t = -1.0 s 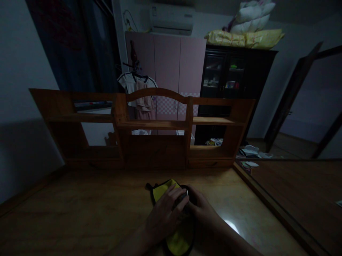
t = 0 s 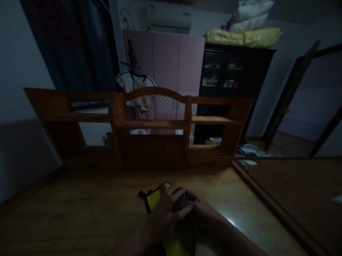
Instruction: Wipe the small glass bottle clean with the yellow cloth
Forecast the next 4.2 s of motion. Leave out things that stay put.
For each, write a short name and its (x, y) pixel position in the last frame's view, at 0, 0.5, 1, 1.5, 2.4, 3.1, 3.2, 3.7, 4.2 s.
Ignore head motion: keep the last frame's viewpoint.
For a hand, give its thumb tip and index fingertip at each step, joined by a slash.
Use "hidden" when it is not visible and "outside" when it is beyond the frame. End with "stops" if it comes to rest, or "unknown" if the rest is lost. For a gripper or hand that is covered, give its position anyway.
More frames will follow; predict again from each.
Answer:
yellow cloth with dark trim: (174, 226) (174, 227) (176, 227) (179, 226) (182, 226) (164, 200) (163, 200) (166, 200) (179, 227)
left hand: (176, 208)/(191, 204) (180, 205)/(186, 197) (180, 210)/(182, 202) (180, 210)/(179, 204) (186, 219)/(180, 197) (181, 215)/(183, 196) (180, 214)/(185, 196) (185, 220)/(187, 196) (182, 215)/(176, 185)
right hand: (183, 203)/(177, 191) (184, 199)/(182, 196) (187, 196)/(184, 193) (185, 202)/(180, 188) (186, 195)/(181, 191) (183, 201)/(178, 189) (182, 200)/(178, 188) (185, 199)/(179, 193) (187, 195)/(181, 189)

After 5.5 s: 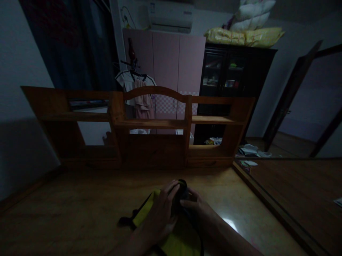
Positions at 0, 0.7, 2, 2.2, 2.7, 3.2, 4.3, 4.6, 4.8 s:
small glass bottle: (178, 201) (180, 206) (178, 198) (178, 197) (181, 204) (182, 203) (178, 205) (179, 207) (180, 209)
yellow cloth with dark trim: (175, 229) (173, 233) (174, 232) (171, 230) (174, 233) (176, 232) (172, 234) (171, 234) (173, 237)
left hand: (173, 209)/(178, 188) (177, 214)/(182, 191) (168, 204)/(181, 193) (168, 210)/(183, 194) (176, 210)/(187, 196) (174, 215)/(185, 194) (178, 219)/(177, 190) (180, 223)/(180, 192) (179, 221)/(183, 192)
right hand: (182, 205)/(179, 186) (186, 197)/(182, 193) (182, 202)/(179, 187) (181, 203)/(179, 185) (186, 200)/(181, 195) (187, 198)/(184, 194) (184, 208)/(178, 188) (182, 205)/(179, 188) (185, 203)/(180, 193)

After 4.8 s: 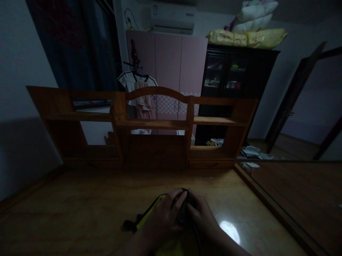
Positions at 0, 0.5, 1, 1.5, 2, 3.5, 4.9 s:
small glass bottle: (182, 210) (177, 203) (172, 194) (171, 195) (178, 204) (182, 210) (182, 214)
yellow cloth with dark trim: (174, 239) (172, 237) (170, 228) (173, 230) (170, 238) (171, 238) (172, 243)
left hand: (180, 223)/(185, 194) (182, 219)/(178, 187) (179, 206)/(169, 179) (180, 209)/(167, 179) (182, 218)/(180, 189) (183, 224)/(189, 199) (189, 237)/(188, 201)
right hand: (186, 205)/(182, 195) (184, 199)/(182, 200) (183, 198)/(177, 190) (184, 198)/(179, 196) (182, 205)/(178, 196) (182, 209)/(179, 191) (184, 220)/(177, 199)

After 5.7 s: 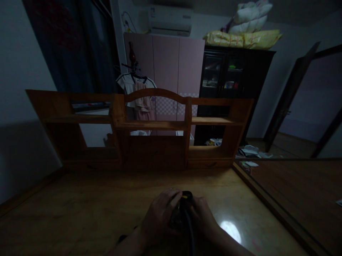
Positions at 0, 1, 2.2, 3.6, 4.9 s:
small glass bottle: (178, 215) (177, 208) (178, 214) (182, 214) (183, 221)
yellow cloth with dark trim: (176, 240) (170, 242) (175, 242) (182, 238) (192, 231)
left hand: (186, 235)/(182, 195) (186, 226)/(180, 190) (189, 231)/(181, 192) (189, 230)/(184, 193) (191, 242)/(188, 200)
right hand: (184, 202)/(180, 209) (183, 209)/(178, 197) (184, 200)/(184, 206) (187, 204)/(186, 206) (189, 209)/(186, 210)

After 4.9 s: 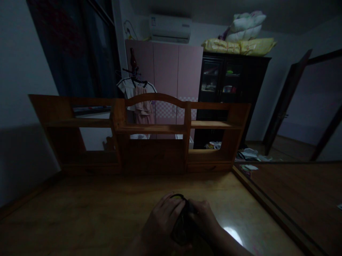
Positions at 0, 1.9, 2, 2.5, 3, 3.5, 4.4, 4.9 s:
small glass bottle: (183, 226) (177, 214) (176, 212) (182, 216) (182, 217) (181, 215) (182, 216) (180, 218)
yellow cloth with dark trim: (192, 238) (184, 235) (183, 235) (185, 239) (186, 242) (185, 242) (184, 240) (183, 243)
left hand: (191, 248)/(187, 205) (187, 233)/(178, 196) (185, 227)/(176, 193) (188, 236)/(186, 202) (187, 233)/(187, 203) (184, 227)/(185, 199) (182, 232)/(189, 205) (186, 235)/(184, 198)
right hand: (189, 214)/(186, 215) (185, 201)/(182, 203) (185, 201)/(181, 203) (181, 213)/(177, 195) (188, 211)/(182, 208) (187, 211)/(180, 201) (187, 210)/(182, 202) (187, 211)/(180, 203)

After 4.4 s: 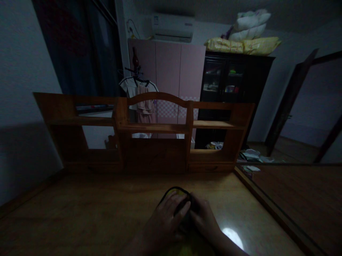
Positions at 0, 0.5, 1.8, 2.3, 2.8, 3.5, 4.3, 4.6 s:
small glass bottle: (183, 215) (182, 218) (181, 217) (178, 213) (184, 213) (179, 202) stops
yellow cloth with dark trim: (186, 240) (184, 243) (185, 244) (188, 236) (191, 231) (185, 232) (183, 225) (183, 225)
left hand: (183, 231)/(191, 205) (187, 235)/(186, 198) (189, 239)/(185, 197) (186, 230)/(177, 193) (189, 232)/(183, 195) (183, 216)/(174, 185) (180, 211)/(174, 185) (172, 210)/(174, 188)
right hand: (189, 210)/(184, 202) (189, 211)/(182, 203) (187, 206)/(182, 206) (186, 203)/(178, 203) (194, 189)/(179, 197) (190, 193)/(180, 195) (189, 199)/(181, 196) (189, 207)/(182, 194)

